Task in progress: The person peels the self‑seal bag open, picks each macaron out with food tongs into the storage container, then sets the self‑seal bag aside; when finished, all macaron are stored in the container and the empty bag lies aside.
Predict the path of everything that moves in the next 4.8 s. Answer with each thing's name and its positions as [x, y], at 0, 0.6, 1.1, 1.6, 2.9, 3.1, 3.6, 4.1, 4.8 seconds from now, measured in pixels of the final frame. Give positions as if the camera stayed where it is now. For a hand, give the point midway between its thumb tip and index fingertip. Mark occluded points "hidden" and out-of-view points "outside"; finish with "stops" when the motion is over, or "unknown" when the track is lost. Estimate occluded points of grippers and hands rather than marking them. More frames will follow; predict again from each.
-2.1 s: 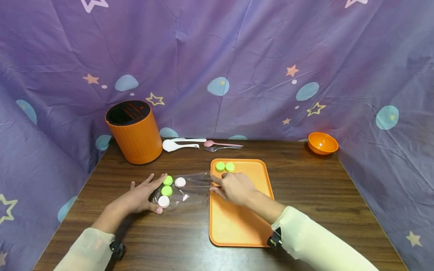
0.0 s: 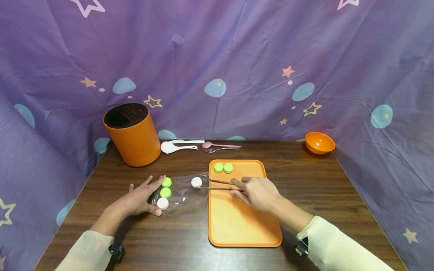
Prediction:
metal food tongs: [224, 185] [249, 176] [261, 173] [262, 175] [245, 177] [238, 182] [219, 188] [202, 192] [197, 184]
pale pink macaron: [197, 182] [222, 169] [236, 165] stops
right hand: [238, 186] [261, 179] [273, 175] [274, 177] [259, 181] [252, 184] [233, 189] [217, 191] [211, 182]

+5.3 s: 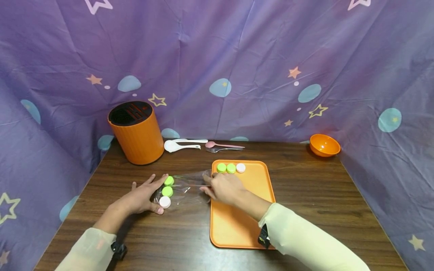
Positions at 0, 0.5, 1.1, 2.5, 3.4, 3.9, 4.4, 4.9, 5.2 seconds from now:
metal food tongs: [195, 182] [196, 182] [193, 183] [222, 183] [251, 181] [247, 184] [247, 183] [244, 182] [236, 185]
green macaron: [169, 181] [170, 180] [170, 181] [196, 179] [224, 173] [222, 176] stops
right hand: [209, 181] [212, 182] [210, 185] [237, 186] [264, 185] [261, 187] [261, 186] [258, 186] [251, 189]

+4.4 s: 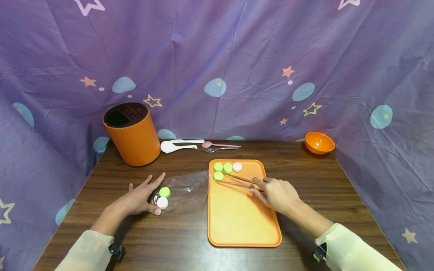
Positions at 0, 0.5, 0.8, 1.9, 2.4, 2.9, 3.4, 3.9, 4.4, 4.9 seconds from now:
metal food tongs: [243, 182] [240, 181] [233, 184] [196, 190] [191, 190] [188, 191] stops
right hand: [257, 185] [254, 184] [247, 188] [212, 189] [207, 189] [205, 192] [206, 194] stops

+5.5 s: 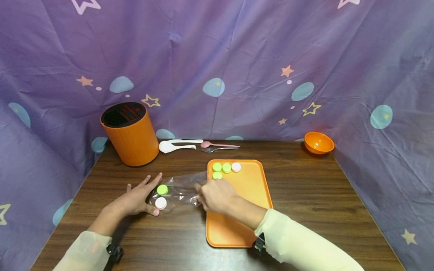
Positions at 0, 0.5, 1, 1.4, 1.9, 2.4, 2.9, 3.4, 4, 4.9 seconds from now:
metal food tongs: [188, 191] [198, 188] [211, 187] [222, 185] [244, 179] [252, 181] [253, 183] [253, 183] [240, 182] [205, 196]
green macaron: [162, 190] [173, 184] [185, 184] [195, 181] [219, 172] [227, 173] stops
right hand: [209, 194] [214, 189] [227, 189] [237, 188] [259, 184] [265, 184] [265, 185] [266, 186] [255, 186] [220, 197]

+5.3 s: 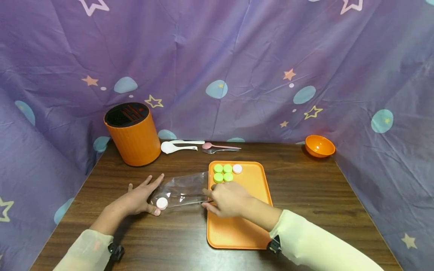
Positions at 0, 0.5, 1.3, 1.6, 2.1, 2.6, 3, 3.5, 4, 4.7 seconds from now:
metal food tongs: [195, 199] [190, 200] [200, 194] [209, 191] [224, 186] [235, 187] [244, 185] [259, 183] [265, 182] [264, 183]
pale pink macaron: [162, 203] [162, 202] [173, 194] [182, 189] [197, 184] [206, 184] [215, 181] [232, 176] [239, 175] [239, 177]
right hand: [210, 197] [207, 200] [218, 195] [227, 192] [240, 189] [250, 189] [258, 188] [274, 185] [279, 186] [278, 186]

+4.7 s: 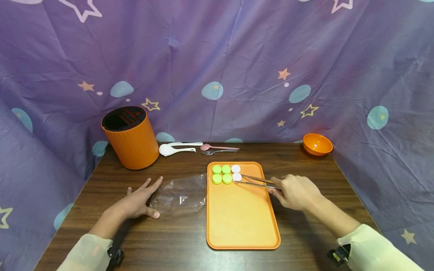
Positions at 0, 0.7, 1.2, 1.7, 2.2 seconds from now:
metal food tongs: [262, 183] [261, 182] [261, 177] [292, 177] [294, 184]
right hand: [276, 185] [275, 183] [277, 180] [305, 184] [306, 189]

